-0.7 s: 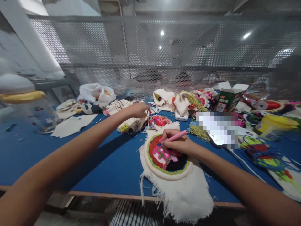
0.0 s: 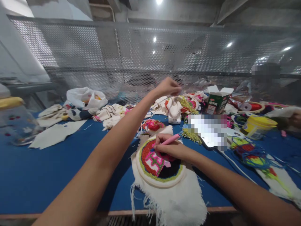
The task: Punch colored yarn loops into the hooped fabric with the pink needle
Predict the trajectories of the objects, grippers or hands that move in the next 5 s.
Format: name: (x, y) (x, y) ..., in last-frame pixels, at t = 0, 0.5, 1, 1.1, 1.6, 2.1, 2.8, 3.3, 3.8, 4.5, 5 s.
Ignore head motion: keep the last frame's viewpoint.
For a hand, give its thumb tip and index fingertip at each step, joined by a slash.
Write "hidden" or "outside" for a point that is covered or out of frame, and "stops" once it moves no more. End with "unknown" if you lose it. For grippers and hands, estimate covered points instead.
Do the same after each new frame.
pink punch needle: (168, 141) (170, 141) (163, 137) (165, 141) (173, 139) (175, 139) (178, 149) (160, 162) (174, 152) (160, 164) (175, 151)
embroidery hoop with stitched fabric: (160, 162) (160, 162) (160, 165) (160, 166) (158, 174) (158, 174) (154, 164) (153, 162) stops
blue yarn strand: (182, 92) (173, 98) hidden hidden hidden hidden hidden hidden hidden hidden hidden
left hand: (181, 90)/(179, 95) (173, 99)/(172, 101) (153, 139)/(153, 145) (154, 142)/(155, 146) (153, 146)/(154, 147) (153, 147)/(154, 147) (151, 145)/(157, 142) (152, 148)/(157, 144) (150, 144)/(155, 143) (152, 144)/(157, 145) (151, 145)/(156, 142)
right hand: (156, 149)/(159, 147) (155, 149)/(159, 147) (155, 148)/(159, 148) (154, 151)/(158, 150) (155, 148)/(163, 151) (158, 146)/(166, 150) (157, 151)/(166, 156) (152, 159)/(157, 162) (161, 154)/(167, 155) (151, 163)/(156, 165) (162, 153)/(169, 152)

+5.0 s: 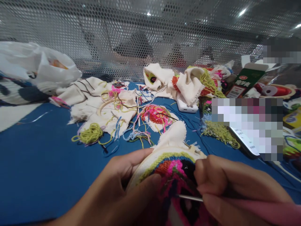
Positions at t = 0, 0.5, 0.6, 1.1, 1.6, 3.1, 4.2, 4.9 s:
pink punch needle: (249, 209) (235, 214) (202, 220) (263, 191) (221, 225) (247, 197) (242, 202) (238, 193)
embroidery hoop with stitched fabric: (173, 200) (172, 200) (172, 203) (176, 205) (175, 203) outside outside outside
left hand: (177, 182)/(175, 155) (179, 182)/(178, 158) (176, 181)/(177, 157) (172, 174)/(175, 156) (174, 183)/(175, 157) (165, 177)/(169, 179) (154, 178)/(156, 158) (155, 180)/(155, 166)
right hand: (198, 195)/(226, 203) (174, 205)/(188, 216) (167, 214)/(188, 220) (188, 181)/(219, 196) (166, 222)/outside (186, 185)/(213, 213) (182, 193)/(205, 216) (183, 188)/(203, 209)

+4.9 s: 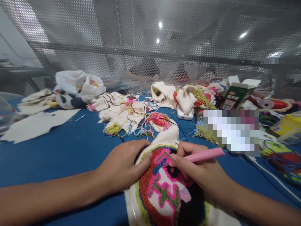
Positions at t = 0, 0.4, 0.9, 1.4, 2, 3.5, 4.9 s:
pink punch needle: (198, 156) (207, 157) (213, 167) (214, 168) (217, 162) (216, 163) (221, 167)
embroidery hoop with stitched fabric: (170, 187) (172, 189) (175, 195) stops
left hand: (154, 154)/(155, 151) (160, 156)/(160, 147) (166, 163)/(168, 155) stops
right hand: (169, 155)/(180, 168) (174, 154)/(186, 168) (175, 168)/(187, 175) (174, 163)/(188, 177) (182, 162)/(199, 174) (180, 162)/(196, 173) (180, 170)/(194, 182)

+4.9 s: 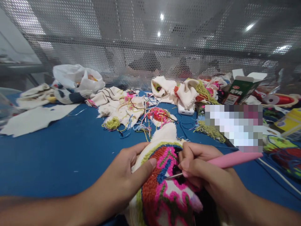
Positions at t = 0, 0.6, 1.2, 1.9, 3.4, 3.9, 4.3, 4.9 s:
pink punch needle: (223, 161) (225, 165) (229, 168) (219, 204) (226, 161) (215, 191) (232, 163) (234, 161)
right hand: (180, 165)/(194, 176) (179, 163)/(194, 177) (179, 163)/(195, 179) (166, 184)/(180, 198) (181, 157)/(195, 175) (166, 176)/(181, 189) (183, 158)/(198, 177) (184, 156)/(202, 175)

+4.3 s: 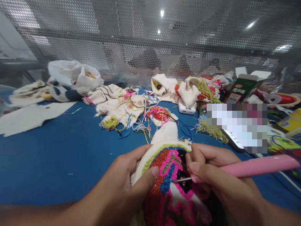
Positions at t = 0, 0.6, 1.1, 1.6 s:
pink punch needle: (242, 168) (244, 167) (209, 211) (220, 193)
left hand: (165, 164)/(167, 145) (163, 165)/(166, 148) (164, 167)/(169, 148) (169, 169)/(173, 150)
right hand: (186, 162)/(203, 183) (188, 160)/(208, 180) (166, 179)/(179, 195) (169, 180)/(178, 185)

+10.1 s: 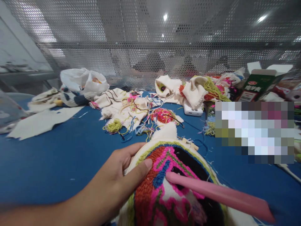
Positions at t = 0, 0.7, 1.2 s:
embroidery hoop with stitched fabric: (178, 191) (176, 206) (171, 210)
left hand: (163, 165)/(166, 147) (162, 161)/(166, 149) (155, 158)/(161, 149)

